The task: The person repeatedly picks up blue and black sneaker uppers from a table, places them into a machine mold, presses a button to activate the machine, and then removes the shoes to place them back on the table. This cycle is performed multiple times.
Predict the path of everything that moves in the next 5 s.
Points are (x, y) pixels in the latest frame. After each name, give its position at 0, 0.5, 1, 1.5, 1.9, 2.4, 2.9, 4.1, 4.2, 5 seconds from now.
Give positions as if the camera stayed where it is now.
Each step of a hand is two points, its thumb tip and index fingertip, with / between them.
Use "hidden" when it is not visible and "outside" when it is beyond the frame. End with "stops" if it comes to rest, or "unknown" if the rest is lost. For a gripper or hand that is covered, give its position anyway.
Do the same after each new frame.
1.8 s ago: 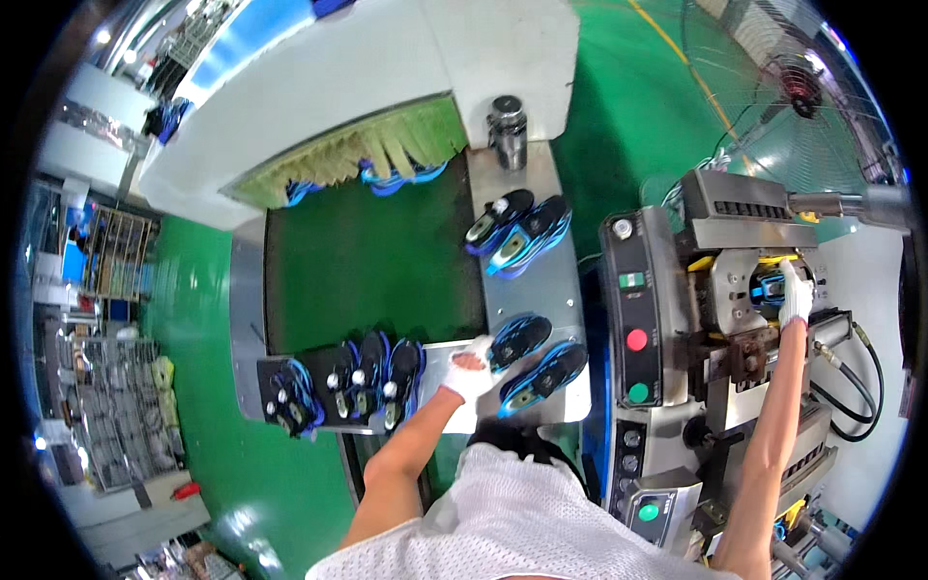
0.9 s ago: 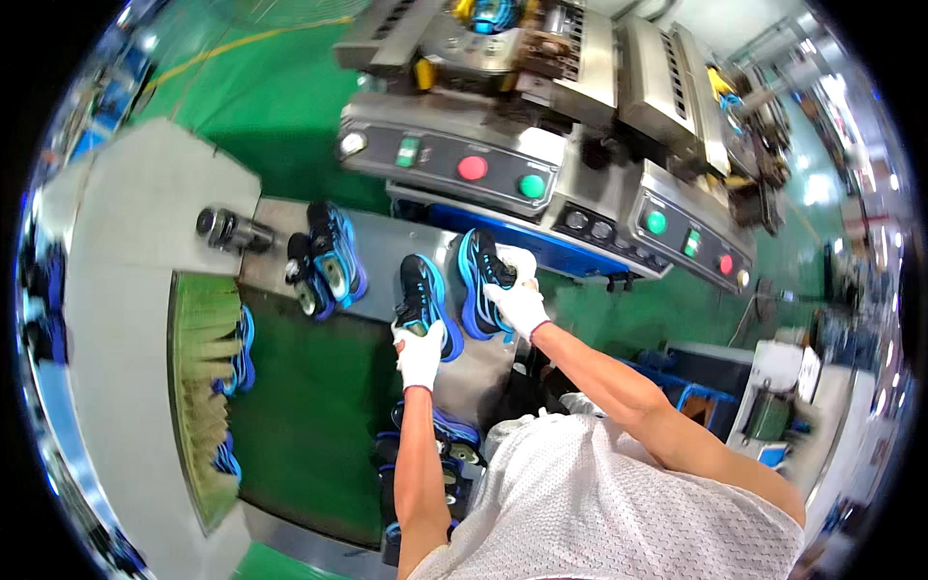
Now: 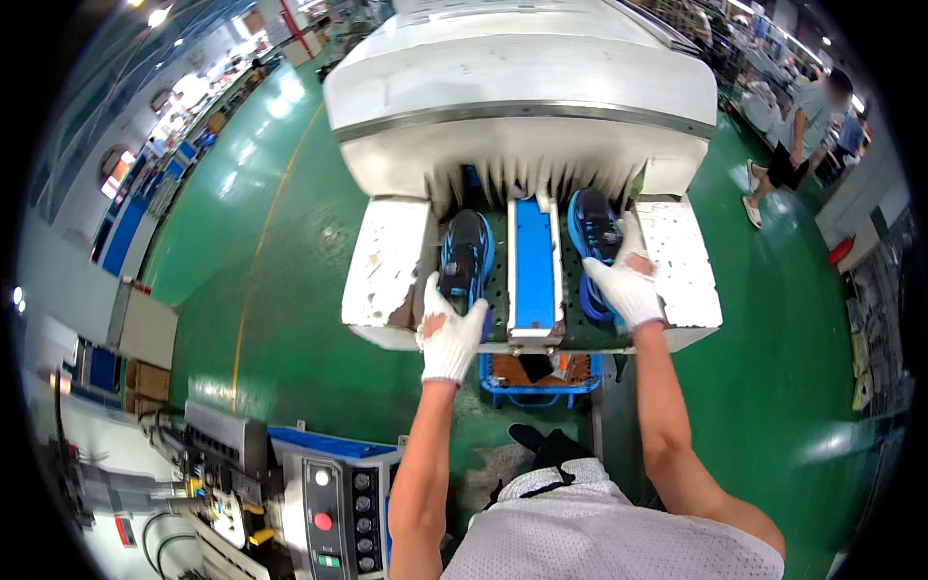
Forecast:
blue and black sneaker: (465, 268) (467, 243) stops
blue and black sneaker: (596, 249) hidden hidden hidden hidden hidden (606, 179) stops
blue and black sneaker: (230, 560) (230, 560) (230, 560) (230, 560) (230, 560) (230, 560) (230, 560) outside outside outside
blue and black sneaker: outside outside outside outside outside outside (402, 535) (254, 501) (248, 502) (225, 526)
left hand: (484, 306)/(439, 281) (459, 364)/(434, 352) outside outside outside outside (248, 552)/(241, 558) outside outside outside
right hand: (593, 267)/(629, 224) (521, 247)/(536, 205) (463, 512)/(452, 495) (441, 526)/(440, 521) outside outside (407, 574)/(391, 557) (240, 508)/(242, 491) (234, 505)/(233, 484) (388, 570)/(344, 577)

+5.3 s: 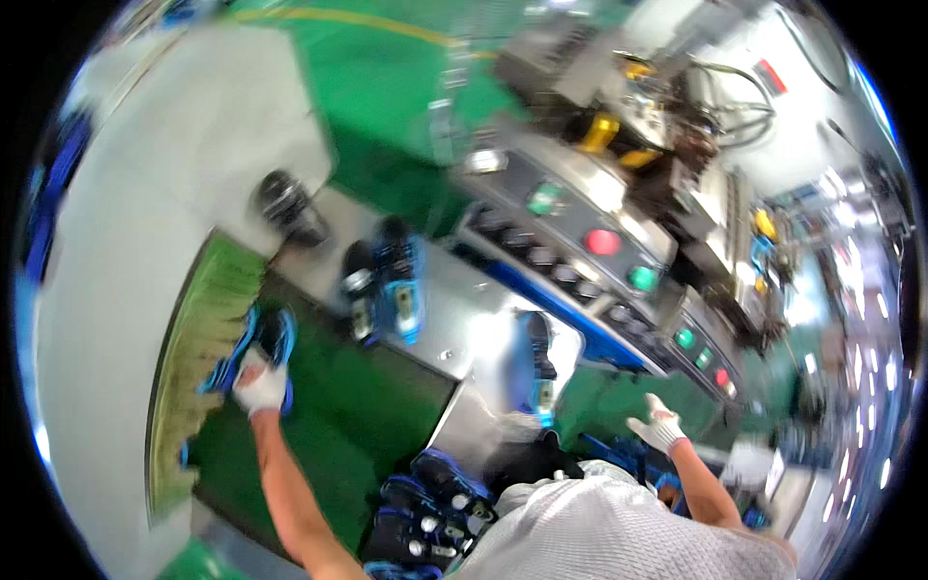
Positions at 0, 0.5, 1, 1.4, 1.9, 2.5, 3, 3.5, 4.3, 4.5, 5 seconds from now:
blue and black sneaker: (659, 98) (659, 98) (659, 98) (659, 98) (659, 98) (581, 117) (634, 146) (476, 370) (463, 374) stops
blue and black sneaker: (273, 355) (467, 423) (700, 312) (735, 309) (701, 292) (690, 318) (681, 210) (570, 126) (575, 129) (573, 140) (599, 109)
left hand: (284, 367)/(257, 357) (465, 423)/(448, 395) (600, 289)/(588, 257) (558, 263)/(537, 230) (630, 149)/(625, 124) (585, 110)/(574, 84) (597, 157)/(573, 116) (473, 395)/(439, 384) (467, 416)/(438, 407) (470, 415)/(442, 403) (477, 389)/(447, 384)
right hand: (627, 419)/(647, 392) (568, 417)/(538, 422) (743, 349)/(710, 297) (768, 335)/(728, 301) (727, 323)/(716, 318) (720, 345)/(710, 323) (704, 225)/(694, 219) (582, 104)/(583, 108) (584, 108)/(586, 110) (581, 105)/(586, 109) (589, 83)/(586, 87)

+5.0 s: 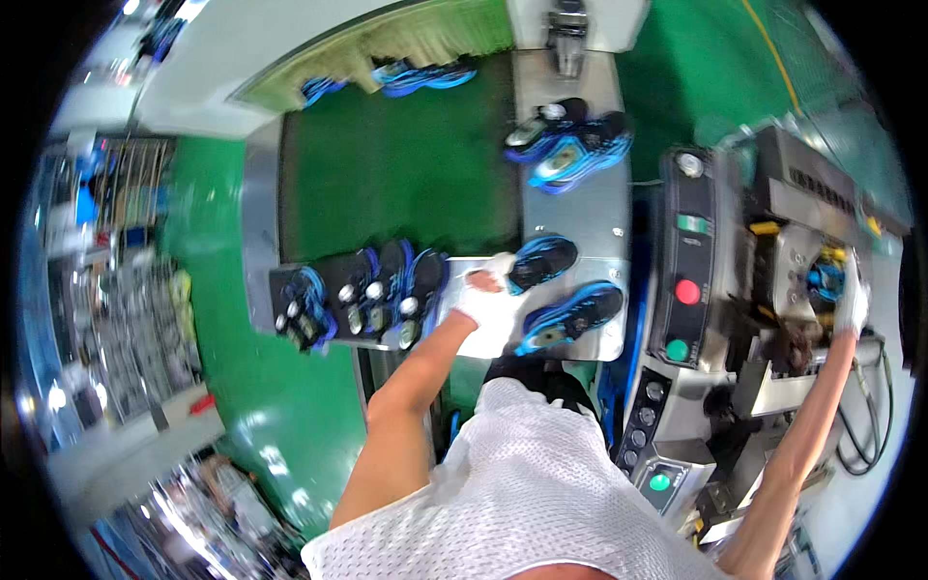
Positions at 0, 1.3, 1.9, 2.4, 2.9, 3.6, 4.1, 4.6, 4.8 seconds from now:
blue and black sneaker: (536, 265) (572, 489) outside outside stops
blue and black sneaker: (571, 318) (542, 490) outside outside stops
blue and black sneaker: (322, 88) (322, 88) (322, 88) (322, 88) (322, 88) (322, 88) (315, 100) (498, 272) (630, 419)
left hand: (525, 293)/(515, 264) (530, 448)/(557, 411) outside (531, 434)/(543, 417) (397, 284)/(394, 257) (333, 189)/(334, 176) (301, 108)/(295, 106) (477, 294)/(490, 284) (588, 445)/(612, 446)
right hand: (842, 252)/(837, 255) (528, 485)/(513, 468) outside (516, 537)/(529, 535) (478, 328)/(503, 320) (438, 300)/(451, 290) (550, 458)/(558, 460) (480, 319)/(515, 294) (565, 431)/(610, 421)

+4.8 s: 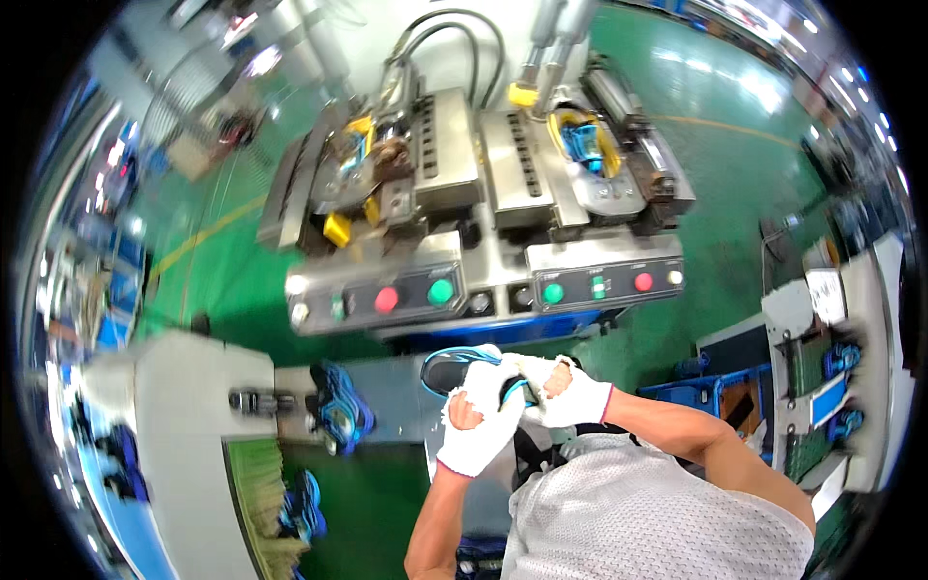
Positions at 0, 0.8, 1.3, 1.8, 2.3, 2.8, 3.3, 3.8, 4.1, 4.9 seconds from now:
blue and black sneaker: (583, 145) (577, 159) (549, 283) (447, 388) (453, 398) stops
blue and black sneaker: (352, 157) (352, 157) (352, 157) (352, 157) (352, 157) (352, 157) (352, 157) (352, 157) (352, 157) (376, 173)
blue and black sneaker: (471, 374) (702, 276) (600, 142) (605, 142) (605, 131) stops
blue and black sneaker: (309, 506) (309, 506) (309, 506) (309, 506) (309, 506) (323, 491) (481, 421) (571, 259) (537, 220) (548, 237)
left hand: (515, 396)/(512, 375) (578, 147)/(561, 144) (542, 303)/(517, 279) (468, 410)/(441, 417) (392, 451)/(374, 446) (341, 499)/(325, 501) (472, 454)/(442, 415) (448, 325)/(423, 299) (386, 235)/(375, 210) (377, 162)/(349, 155)
right hand: (518, 412)/(505, 375) (698, 325)/(697, 326) (599, 140)/(606, 143) (579, 152)/(589, 145) (564, 299)/(556, 252) (604, 377)/(602, 343) (501, 397)/(488, 408) (557, 273)/(524, 273) (563, 248)/(532, 238) (576, 270)/(571, 258)

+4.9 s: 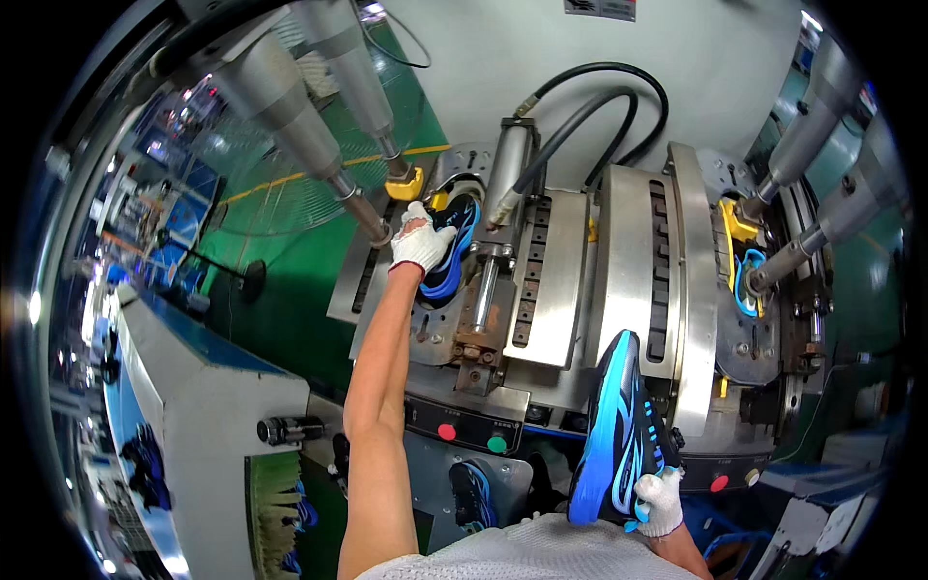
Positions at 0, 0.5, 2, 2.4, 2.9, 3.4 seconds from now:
blue and black sneaker: (473, 497) (473, 497) (466, 496) (498, 559) outside hidden
blue and black sneaker: (448, 246) (383, 488) (421, 543) (462, 547) outside hidden
blue and black sneaker: (621, 431) (425, 269) (447, 271) hidden hidden hidden
left hand: (451, 232)/(418, 212) (401, 497)/(368, 479) (450, 554)/(432, 553) (471, 560)/(453, 544) outside outside/(798, 578)
right hand: (628, 487)/(633, 461) (430, 254)/(434, 249) (478, 503)/(491, 504) (502, 569)/(533, 555) outside unknown

